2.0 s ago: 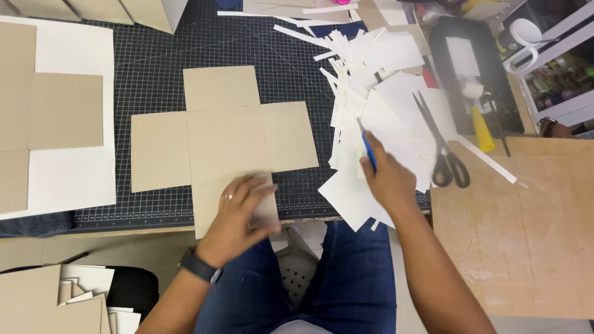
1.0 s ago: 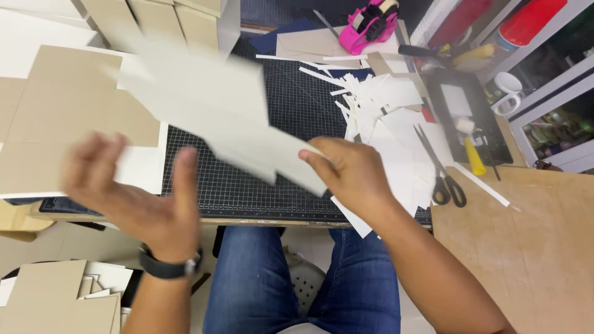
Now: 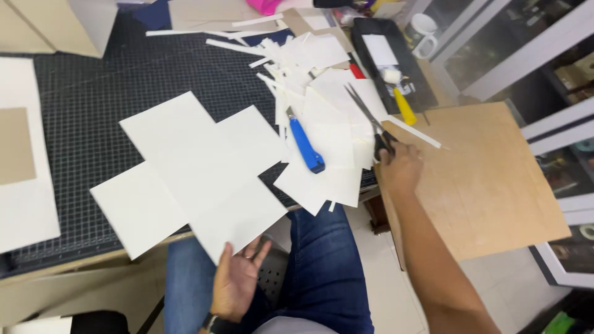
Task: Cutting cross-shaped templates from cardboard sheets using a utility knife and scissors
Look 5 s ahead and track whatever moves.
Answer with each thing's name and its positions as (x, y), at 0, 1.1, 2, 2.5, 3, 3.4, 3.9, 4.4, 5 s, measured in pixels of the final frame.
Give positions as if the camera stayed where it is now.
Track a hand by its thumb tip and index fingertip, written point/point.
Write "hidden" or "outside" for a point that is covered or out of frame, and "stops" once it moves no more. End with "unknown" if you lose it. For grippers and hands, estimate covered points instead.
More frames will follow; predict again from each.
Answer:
cross-shaped cardboard template, white on one side: (200, 170) (204, 163) (200, 158) (188, 164) (185, 162) (186, 163) (180, 163) (176, 165) (187, 166)
black-handled scissors: (377, 128) (393, 160) (329, 211) (318, 204) (315, 201) (317, 202) (316, 201) stops
left hand: (229, 245)/(231, 224) (220, 214)/(235, 213) (235, 214)/(229, 199) (232, 223)/(229, 217) (230, 226)/(225, 220) (230, 228)/(224, 224) (228, 228)/(222, 226) (228, 230)/(222, 230) (235, 233)/(228, 240)
right hand: (384, 151)/(394, 144) (398, 177)/(394, 181) (335, 252)/(364, 238) (324, 243)/(352, 224) (322, 243)/(350, 216) (324, 237)/(357, 224) (324, 235)/(348, 215) (322, 235)/(348, 214) (320, 239)/(357, 221)

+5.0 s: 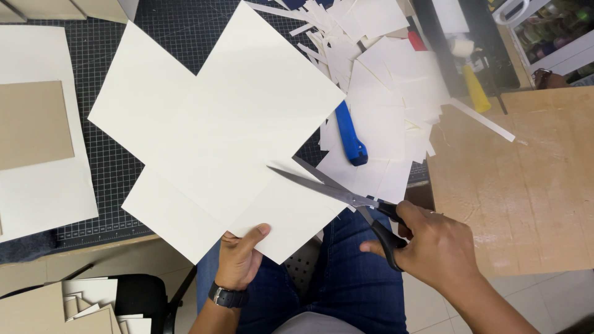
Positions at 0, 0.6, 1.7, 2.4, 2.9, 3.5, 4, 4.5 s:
cross-shaped cardboard template, white on one side: (218, 153) (213, 153) (215, 158) (225, 156) (232, 174) (219, 185) (129, 136) outside
black-handled scissors: (357, 200) (354, 202) (354, 201) (367, 204) (410, 211) (466, 196) (432, 198) (341, 197)
left hand: (267, 228)/(259, 236) (263, 227)/(257, 227) (267, 232)/(262, 229) (263, 233)/(246, 250) (176, 258)/(186, 258) (167, 246)/(196, 235) outside outside
right hand: (362, 247)/(408, 231) (361, 245)/(395, 223) (356, 246)/(402, 231) (378, 252)/(416, 232) (401, 242)/(415, 244) (389, 216)/(398, 213) (326, 195)/(339, 182) (306, 208)/(316, 198)

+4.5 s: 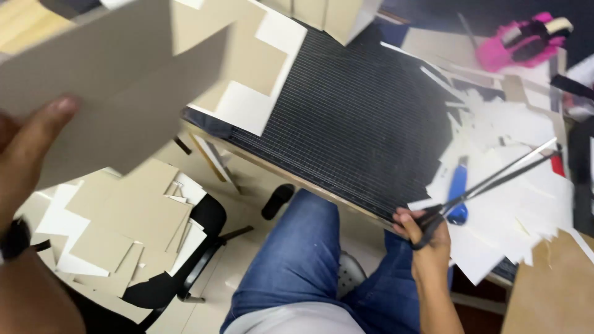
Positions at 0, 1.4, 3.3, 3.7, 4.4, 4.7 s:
cross-shaped cardboard template, white on one side: (102, 83) (159, 182) stops
white sheet with tan cardboard cross: (227, 51) (256, 83) (338, 123) (339, 119) (348, 105) (348, 105)
blue utility knife: (458, 191) (458, 191) (398, 178) (396, 175) (387, 160) (386, 160)
black-handled scissors: (469, 195) (542, 203) (531, 195) stops
left hand: (70, 97)/(65, 103) (238, 124)/(231, 125) (484, 304)/(499, 286) (369, 175)/(369, 152) (361, 157)/(360, 141) (361, 156)/(360, 140)
right hand: (404, 216)/(415, 215) (523, 221)/(547, 229) (396, 182)/(405, 170) (392, 183)/(402, 165) (384, 168)/(392, 150) (383, 167)/(391, 149)

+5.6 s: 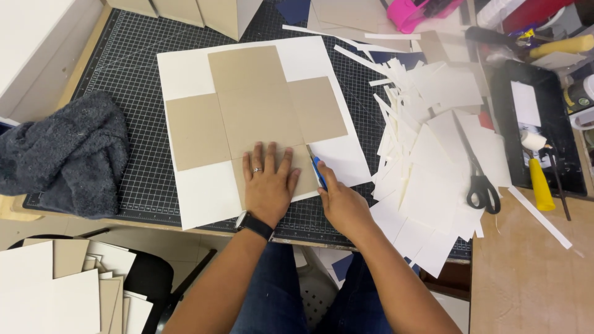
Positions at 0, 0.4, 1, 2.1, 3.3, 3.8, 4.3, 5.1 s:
white sheet with tan cardboard cross: (259, 122) (259, 122) (259, 122) (259, 133) (271, 121) (265, 121) stops
blue utility knife: (319, 172) (324, 185) (334, 212) (320, 161) (282, 195) (273, 192) (272, 184) (279, 200)
left hand: (299, 172)/(290, 151) (299, 171)/(290, 151) (299, 169)/(289, 150) (276, 202)/(267, 188) (253, 161)/(252, 148) stops
right hand: (321, 191)/(320, 167) (326, 207)/(325, 183) (336, 238)/(334, 206) (316, 177)/(329, 150) (278, 212)/(281, 183) (271, 210)/(272, 182) (278, 202)/(274, 178) (285, 222)/(281, 197)

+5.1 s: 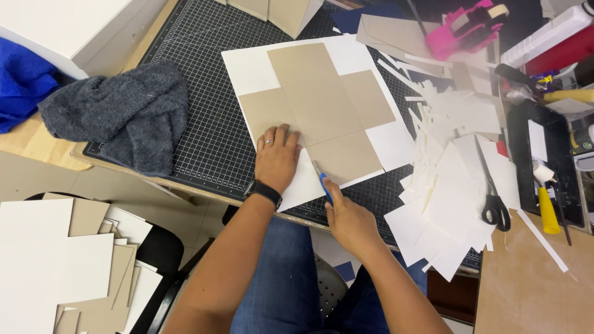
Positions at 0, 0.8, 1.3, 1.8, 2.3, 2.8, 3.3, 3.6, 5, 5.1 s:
white sheet with tan cardboard cross: (320, 112) (320, 112) (320, 119) (322, 130) (314, 133) stops
blue utility knife: (325, 186) (336, 214) (355, 235) (391, 181) (389, 141) (364, 191) (360, 187) (361, 192) (381, 208) (373, 206)
left hand: (299, 147)/(297, 135) (299, 146)/(296, 134) (292, 136)/(289, 129) (278, 143)/(266, 124) (305, 215)/(292, 190) (341, 189)/(341, 174) (341, 188)/(340, 174) (341, 187)/(339, 173) (321, 200)/(318, 183) (315, 205)/(311, 185)
right hand: (329, 206)/(326, 184) (338, 237)/(337, 208) (356, 247)/(359, 216) (390, 185)/(406, 173) (381, 148)/(395, 131) (361, 205)/(364, 182) (359, 204)/(359, 183) (361, 210)/(359, 190) (377, 227)/(379, 204) (374, 224)/(376, 201)

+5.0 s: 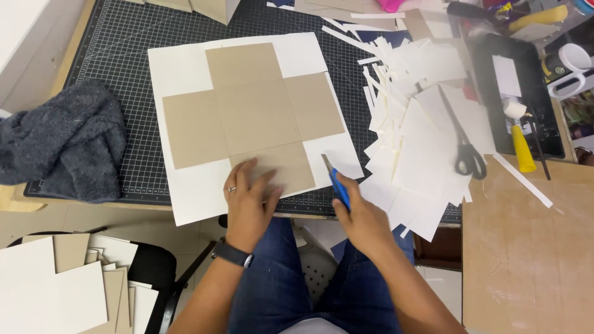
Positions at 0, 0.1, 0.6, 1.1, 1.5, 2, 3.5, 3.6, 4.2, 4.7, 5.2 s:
white sheet with tan cardboard cross: (258, 117) (260, 119) (264, 114) (283, 103) (283, 101) (283, 101) (283, 101) (283, 101) (284, 102) (266, 116) (273, 120)
blue utility knife: (339, 187) (332, 186) (364, 182) (301, 176) (296, 173) (288, 162) (321, 203) (322, 204) (346, 177) (352, 124) (336, 174)
white paper corner offcut: (334, 160) (334, 161) (385, 163) stops
left hand: (281, 190)/(274, 174) (276, 197)/(268, 178) (288, 190)/(279, 173) (266, 161)/(263, 148) (265, 161)/(262, 150) (266, 161)/(262, 150) (266, 159)/(262, 149) (266, 159)/(262, 149) (241, 120)/(226, 102) (256, 187)/(239, 164) (306, 179)/(304, 161)
right hand: (337, 208)/(337, 183) (334, 205)/(334, 180) (358, 198)/(368, 174) (300, 191)/(299, 164) (296, 188)/(293, 163) (297, 184)/(292, 163) (332, 227)/(323, 202) (334, 229)/(325, 204) (346, 177)/(356, 158) (350, 122)/(364, 106) (332, 186)/(336, 164)

